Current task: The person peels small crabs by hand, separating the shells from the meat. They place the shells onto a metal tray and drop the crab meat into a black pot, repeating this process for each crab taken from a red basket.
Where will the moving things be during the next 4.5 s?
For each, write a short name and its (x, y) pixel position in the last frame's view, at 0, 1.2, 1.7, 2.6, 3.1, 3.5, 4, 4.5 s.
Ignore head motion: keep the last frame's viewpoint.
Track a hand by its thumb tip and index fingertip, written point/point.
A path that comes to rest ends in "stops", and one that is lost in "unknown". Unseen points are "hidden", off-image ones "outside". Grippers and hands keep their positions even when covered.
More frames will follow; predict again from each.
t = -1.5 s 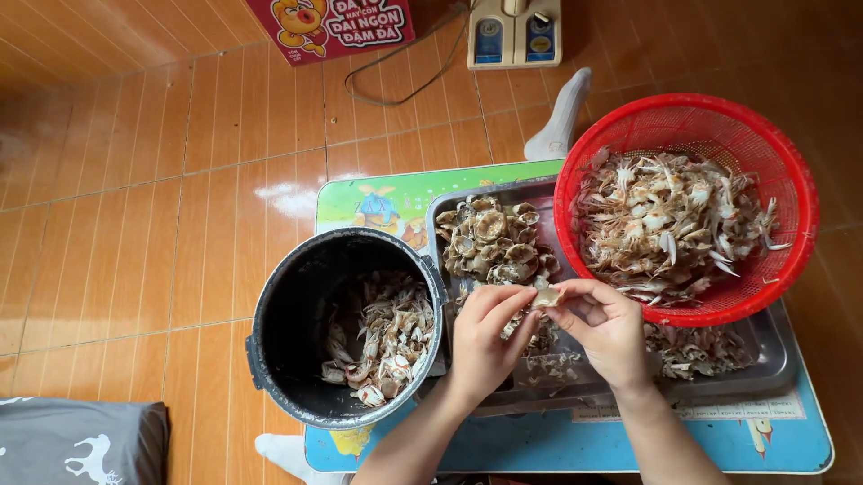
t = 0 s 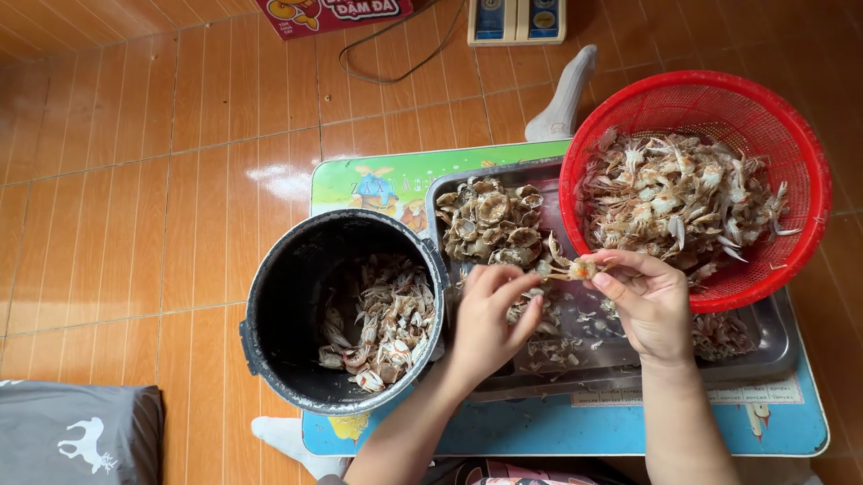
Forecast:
small crab: (577, 269) (557, 303) (555, 306) (540, 297) (545, 291) (536, 284) (534, 284) (530, 278)
left hand: (537, 301)/(537, 280) (535, 298)/(537, 296) (540, 302)/(541, 300) (527, 289)/(525, 289) (532, 290)/(527, 272) (523, 289)/(508, 272) (510, 293)/(528, 278) (516, 283)/(521, 268)
right hand: (602, 279)/(602, 254) (578, 298)/(570, 280) (572, 304)/(567, 283) (558, 298)/(552, 288) (559, 288)/(555, 275) (545, 290)/(548, 277) (533, 290)/(538, 278) (536, 289)/(536, 265)

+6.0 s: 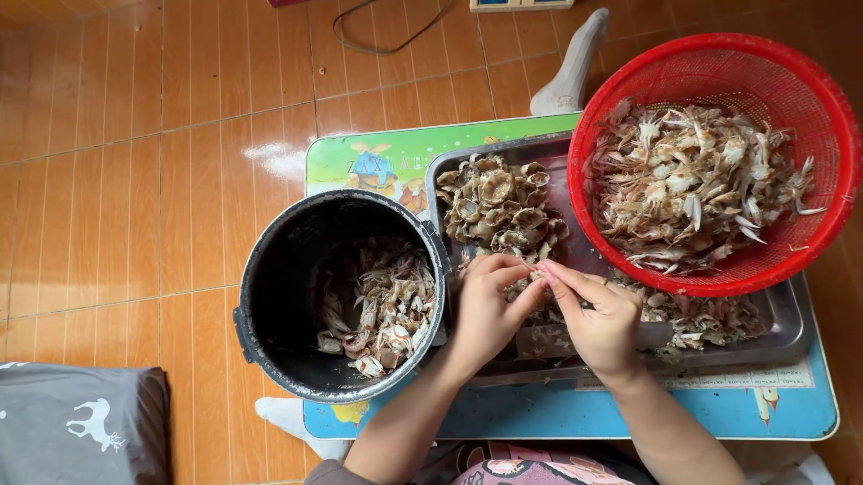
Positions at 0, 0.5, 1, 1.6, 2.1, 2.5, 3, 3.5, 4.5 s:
small crab: (537, 275) (545, 272) (560, 270) hidden hidden hidden hidden hidden hidden
small crab: hidden hidden hidden hidden hidden (374, 295) (557, 303) (541, 267) (542, 262)
left hand: (542, 285)/(532, 272) (532, 277)/(540, 266) (542, 288)/(528, 293) (531, 330)/(548, 290) (367, 305)/(354, 304) (359, 315)/(347, 316) (534, 332)/(552, 295) (535, 282)/(532, 270) (535, 279)/(528, 262)
right hand: (550, 276)/(549, 258) (559, 270)/(559, 252) (589, 260)/(587, 243) (652, 220)/(669, 188) (547, 258)/(545, 245) (554, 257)/(550, 247) (571, 288)/(552, 288) (555, 284)/(551, 260) (554, 270)/(554, 253)

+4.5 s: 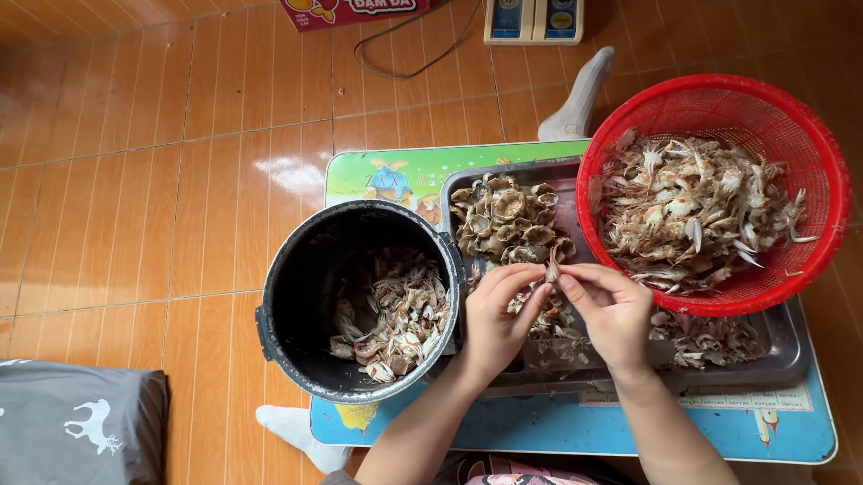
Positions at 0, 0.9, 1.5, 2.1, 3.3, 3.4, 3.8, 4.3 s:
small crab: (553, 271) (567, 272) (557, 283) (549, 290) (561, 285) (560, 286) (569, 280) (559, 286)
left hand: (547, 286)/(541, 270) (532, 277)/(535, 267) (564, 299)/(544, 269) (541, 290)/(542, 281) (546, 294)/(544, 283) (543, 292)/(543, 284) (528, 280)/(534, 265) (558, 300)/(549, 288)
right hand: (564, 280)/(564, 263) (580, 277)/(580, 263) (574, 287)/(569, 276) (559, 296)/(560, 287) (579, 281)/(575, 271) (581, 281)/(575, 271) (588, 276)/(582, 266) (576, 282)/(575, 272)

